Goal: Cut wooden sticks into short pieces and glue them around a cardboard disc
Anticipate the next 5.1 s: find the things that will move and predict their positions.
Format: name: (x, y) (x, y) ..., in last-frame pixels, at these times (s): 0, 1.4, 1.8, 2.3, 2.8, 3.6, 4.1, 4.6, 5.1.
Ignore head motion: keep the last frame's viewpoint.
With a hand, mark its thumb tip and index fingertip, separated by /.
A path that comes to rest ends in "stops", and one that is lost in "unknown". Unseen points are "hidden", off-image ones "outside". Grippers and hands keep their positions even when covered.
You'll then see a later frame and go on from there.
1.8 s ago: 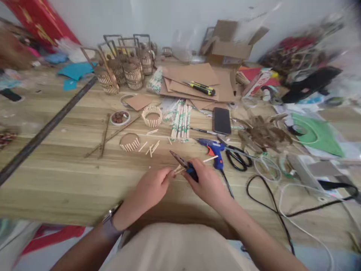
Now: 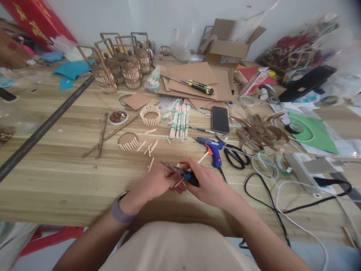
blue-handled pliers: (184, 174) (198, 189) (194, 187) (194, 187) (194, 184) (194, 183) (191, 169) (189, 166) (187, 162)
wooden chopstick: (191, 170) (186, 171) (189, 175) (190, 176) (191, 172) (190, 169) (193, 169) (193, 168) (195, 162)
short wooden stick piece: hidden (179, 185) (180, 189) (181, 189) (183, 182) (182, 178) hidden hidden hidden
left hand: (187, 175)/(184, 184) (189, 181)/(187, 191) (191, 186)/(189, 195) (191, 187)/(189, 195) (189, 182)/(187, 192) (187, 177)/(184, 190) (178, 178)/(177, 189) (171, 174)/(176, 178) (171, 170)/(173, 178)
right hand: (187, 182)/(178, 166) (197, 201)/(195, 202) (193, 201)/(190, 201) (196, 202)/(195, 200) (194, 197)/(190, 196) (191, 195)/(190, 194) (191, 173)/(188, 169) (186, 168)/(191, 172) (186, 164)/(189, 166)

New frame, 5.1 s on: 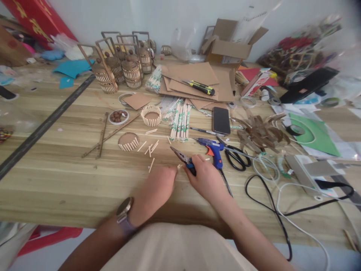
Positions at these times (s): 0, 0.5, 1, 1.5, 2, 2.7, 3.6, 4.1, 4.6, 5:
blue-handled pliers: (188, 163) (187, 173) (186, 169) (197, 172) (201, 185) (198, 184) (196, 185) (196, 186) (202, 170) (190, 170)
wooden chopstick: (196, 163) (186, 179) (182, 160) (183, 162) (188, 172) (191, 176) (190, 178) (191, 179) (187, 173) (184, 173)
short wooden stick piece: hidden hidden hidden (179, 165) (183, 175) (186, 179) (185, 179) (186, 181) (183, 177) (180, 173)
left hand: (171, 171)/(174, 179) (191, 173)/(185, 185) (185, 165)/(184, 173) (189, 166)/(188, 173) (192, 173)/(189, 187) (196, 178)/(190, 192) (194, 179)/(188, 192) (195, 180)/(189, 195) (181, 177)/(180, 187) (180, 174)/(180, 179)
right hand: (187, 165)/(190, 167) (190, 181)/(179, 160) (181, 178)/(181, 153) (187, 180)/(190, 168) (197, 195)/(198, 197) (193, 197)/(193, 198) (192, 198)/(190, 198) (192, 197)/(191, 199) (198, 174)/(196, 170) (189, 172)/(193, 174)

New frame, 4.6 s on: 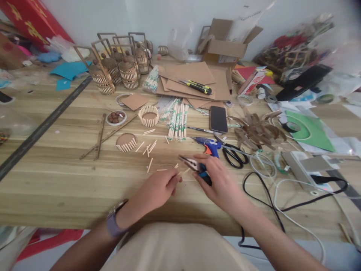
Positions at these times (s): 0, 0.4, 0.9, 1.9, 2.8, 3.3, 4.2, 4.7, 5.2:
blue-handled pliers: (199, 169) (189, 169) (202, 156) (187, 168) (194, 169) (196, 169) (211, 159) (231, 156) (197, 164)
wooden chopstick: (185, 172) (182, 172) (194, 160) hidden hidden hidden hidden hidden hidden
short wooden stick piece: (181, 176) (178, 172) (176, 168) hidden hidden hidden hidden hidden hidden
green-printed chopstick wrapper: (173, 121) (173, 121) (173, 121) (173, 121) (173, 121) (173, 121) (190, 128) (211, 167) (195, 184)
wooden chopstick: hidden hidden hidden hidden hidden hidden (189, 129) (213, 164) (186, 152)
wooden chopstick: hidden hidden hidden hidden hidden hidden (191, 127) (215, 163) (187, 151)
left hand: (179, 176)/(178, 187) (178, 174)/(179, 179) (179, 168)/(175, 182) (187, 166)/(186, 172) (163, 142)/(162, 147) (170, 136)/(168, 142) (177, 151)/(174, 163) (195, 194)/(181, 204) (175, 163)/(178, 171)
right hand: (196, 173)/(194, 169) (187, 171)/(192, 173) (193, 160)/(199, 164) (181, 177)/(180, 164) (187, 174)/(186, 169) (189, 174)/(188, 170) (202, 155)/(199, 155) (219, 147)/(217, 155) (184, 166)/(189, 177)

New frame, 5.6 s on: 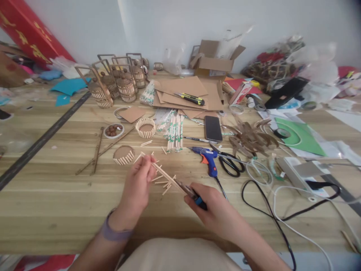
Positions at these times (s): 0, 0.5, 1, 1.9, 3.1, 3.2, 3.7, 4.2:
blue-handled pliers: (194, 196) (269, 169) (195, 193) (197, 178) (192, 183) (192, 184) (181, 192) (197, 193)
green-printed chopstick wrapper: (212, 189) (236, 180) (258, 172) stops
wooden chopstick: (172, 180) (175, 183) (186, 181) (195, 164) (163, 152) (164, 152) (168, 152) (182, 168)
wooden chopstick: (173, 181) (174, 185) (186, 179) (184, 174) stops
short wooden stick piece: hidden hidden hidden (174, 181) (166, 173) (167, 171) (170, 171) (175, 189)
left hand: (151, 152)/(153, 162) (161, 153)/(165, 164) (172, 156)/(177, 164) (177, 178)/(179, 191) (174, 172)/(176, 182) (174, 172)/(175, 182) (176, 171)/(180, 178) (181, 186)/(181, 199)
right hand: (186, 197)/(194, 207) (259, 166)/(262, 171) (193, 195)/(198, 203) (185, 179)/(188, 183) (177, 190)/(184, 184) (177, 191)/(183, 191) (178, 205)/(175, 197) (201, 213)/(194, 206)

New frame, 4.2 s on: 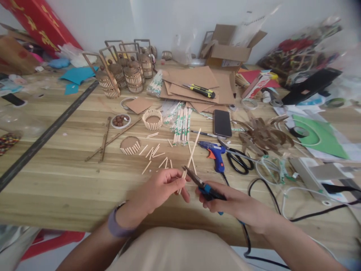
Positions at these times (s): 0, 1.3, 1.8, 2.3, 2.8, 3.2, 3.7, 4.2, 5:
blue-handled pliers: (204, 187) (199, 189) stops
wooden chopstick: (190, 161) (197, 169) (198, 169) (199, 169) (198, 169) (198, 170) (198, 167) (199, 166) (192, 158)
short wooden stick piece: (182, 181) (185, 188) (185, 187) (186, 185) (187, 182) (187, 182) (185, 181) (185, 181) (179, 173)
left hand: (188, 179)/(187, 192) (194, 187)/(197, 198) (195, 186)/(198, 198) (191, 187)/(193, 195) (192, 183)/(192, 196) (193, 182)/(190, 199) (187, 184)/(186, 195) (191, 180)/(187, 194) (183, 172)/(179, 187)
right hand: (207, 207)/(199, 199) (207, 212)/(194, 201) (207, 211)/(195, 201) (201, 201)/(196, 201) (201, 207)/(193, 200) (203, 207)/(194, 200) (196, 198)/(192, 196) (197, 206)/(188, 196) (196, 200)/(193, 199)

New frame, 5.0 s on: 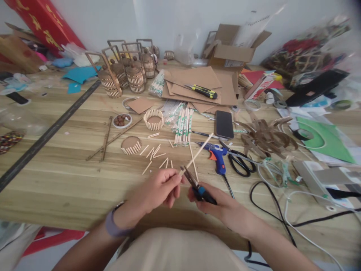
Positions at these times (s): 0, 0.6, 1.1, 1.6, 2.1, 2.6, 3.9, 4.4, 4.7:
blue-handled pliers: (198, 190) (193, 170) (191, 168) (188, 166) (195, 173) (196, 172) (202, 188) stops
wooden chopstick: (193, 160) (204, 168) (203, 167) (208, 165) (202, 170) (193, 170) (194, 172) (196, 174) (197, 174)
left hand: (184, 174)/(179, 189) (173, 180)/(178, 186) (179, 174)/(178, 183) (175, 174)/(177, 180) (195, 172)/(191, 184) (195, 174)/(191, 187) (199, 182)/(194, 190) (200, 183)/(194, 194) (201, 184)/(194, 195)
right hand: (196, 202)/(193, 201) (190, 173)/(192, 173) (188, 171)/(193, 172) (189, 170)/(191, 171) (194, 178)/(187, 172) (191, 177)/(185, 165) (201, 202)/(197, 200) (199, 203)/(195, 201) (198, 204)/(194, 200)

